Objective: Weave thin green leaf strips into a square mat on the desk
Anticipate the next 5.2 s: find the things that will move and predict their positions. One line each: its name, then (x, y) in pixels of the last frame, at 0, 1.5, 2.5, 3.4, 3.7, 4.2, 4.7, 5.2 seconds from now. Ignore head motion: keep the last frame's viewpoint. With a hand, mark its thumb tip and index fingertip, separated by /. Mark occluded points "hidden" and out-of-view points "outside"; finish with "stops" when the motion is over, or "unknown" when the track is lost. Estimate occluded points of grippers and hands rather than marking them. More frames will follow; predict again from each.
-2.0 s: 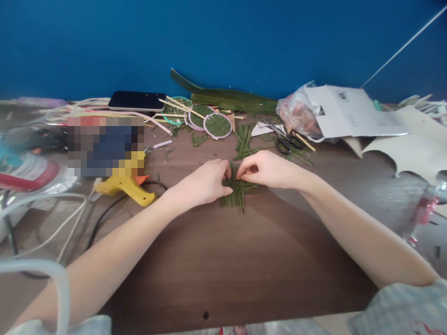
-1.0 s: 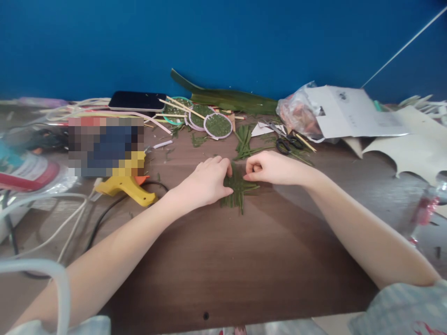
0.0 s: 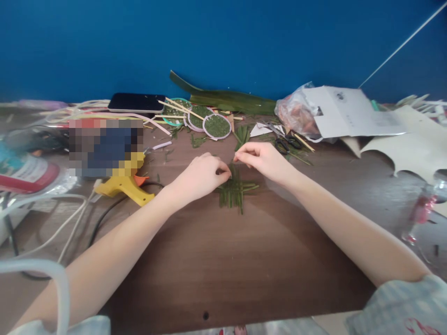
right hand: (235, 157)/(236, 165) (237, 170)/(237, 164) (236, 170)/(236, 164) (232, 173)/(237, 171) (234, 180)/(238, 177) (232, 173)/(238, 173) (242, 175)/(240, 166) (241, 172)/(238, 167)

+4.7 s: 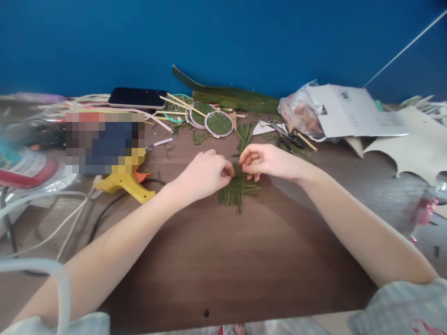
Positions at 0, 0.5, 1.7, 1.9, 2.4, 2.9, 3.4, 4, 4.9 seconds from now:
left hand: (226, 177)/(232, 179) (228, 179)/(235, 177) (231, 185)/(234, 180) (231, 185)/(232, 181) (232, 186)/(234, 167) (231, 184)/(236, 172) (234, 184)/(235, 174) (240, 179)/(236, 176) (234, 178)/(233, 180)
right hand: (244, 173)/(242, 164) (244, 170)/(241, 165) (244, 177)/(243, 177) (241, 173)/(241, 173) (238, 171)/(240, 158) (242, 173)/(244, 167) (243, 167)/(247, 167) (254, 172)/(244, 174) (246, 168)/(236, 161)

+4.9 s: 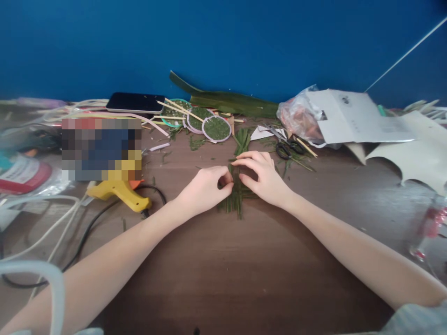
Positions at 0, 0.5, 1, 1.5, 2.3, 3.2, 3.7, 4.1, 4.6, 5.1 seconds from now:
right hand: (242, 175)/(232, 168) (246, 176)/(233, 170) (248, 177)/(234, 164) (242, 174)/(234, 169) (239, 176)/(237, 176) (241, 182)/(241, 183) (244, 174)/(245, 171) (244, 174)/(240, 170) (244, 180)/(240, 177) (249, 175)/(248, 175)

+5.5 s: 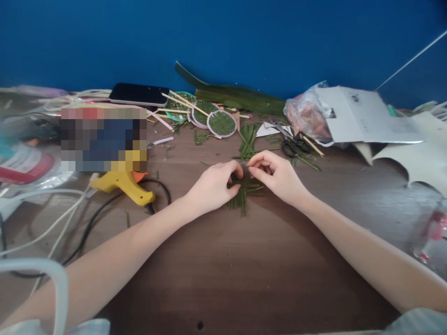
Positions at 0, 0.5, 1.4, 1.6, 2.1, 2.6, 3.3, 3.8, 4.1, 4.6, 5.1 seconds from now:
left hand: (237, 186)/(239, 178) (243, 178)/(240, 181) (238, 177)/(239, 182) (237, 177)/(240, 182) (240, 177)/(242, 180) (236, 180)/(246, 178) (238, 188)/(240, 177) stops
right hand: (250, 170)/(251, 168) (254, 163)/(247, 166) (247, 174)/(247, 166) (250, 173)/(250, 169) (251, 176)/(253, 177) (249, 176)/(252, 176) (250, 177)/(247, 175) (248, 180)/(248, 173) (247, 179)/(248, 174) (247, 179)/(249, 175) (248, 183)/(248, 176)

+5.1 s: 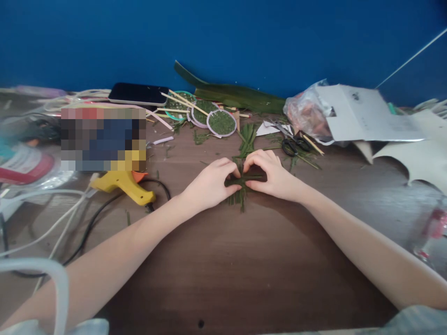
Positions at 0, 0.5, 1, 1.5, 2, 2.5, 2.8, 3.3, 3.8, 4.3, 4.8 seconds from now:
woven green leaf mat: (240, 185) (240, 185) (240, 185) (239, 185) (239, 185) (234, 182) (235, 183) (234, 197) stops
left hand: (238, 187)/(237, 181) (239, 189)/(238, 181) (239, 189)/(239, 178) (239, 189)/(236, 175) (239, 189)/(236, 175) (219, 162)/(229, 162) (226, 180)/(226, 175) (225, 192)/(224, 187) (214, 172)/(217, 173) (225, 188)/(223, 173) (225, 188)/(221, 174)
right hand: (248, 183)/(248, 175) (248, 181)/(248, 176) (251, 178)/(247, 178) (250, 177)/(249, 178) (249, 178)/(250, 180) (249, 177)/(248, 177) (250, 175)/(248, 175) (261, 162)/(254, 155) (265, 157)/(265, 161) (260, 159)/(257, 158) (259, 160)/(257, 160)

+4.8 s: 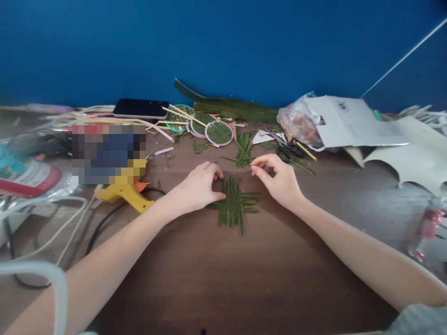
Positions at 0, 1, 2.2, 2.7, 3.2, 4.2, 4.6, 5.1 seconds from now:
thin green leaf strip: (242, 167) (237, 168) (233, 191) (232, 191) (231, 192) stops
left hand: (224, 195)/(220, 182) (224, 196)/(219, 181) (223, 197)/(224, 180) (216, 190)/(224, 181) (218, 191)/(223, 189) (218, 193)/(222, 198) stops
right hand: (255, 168)/(253, 168) (253, 172)/(253, 171) (244, 191)/(248, 193) (244, 191)/(249, 194) (246, 186)/(245, 183) (231, 191)/(231, 184) stops

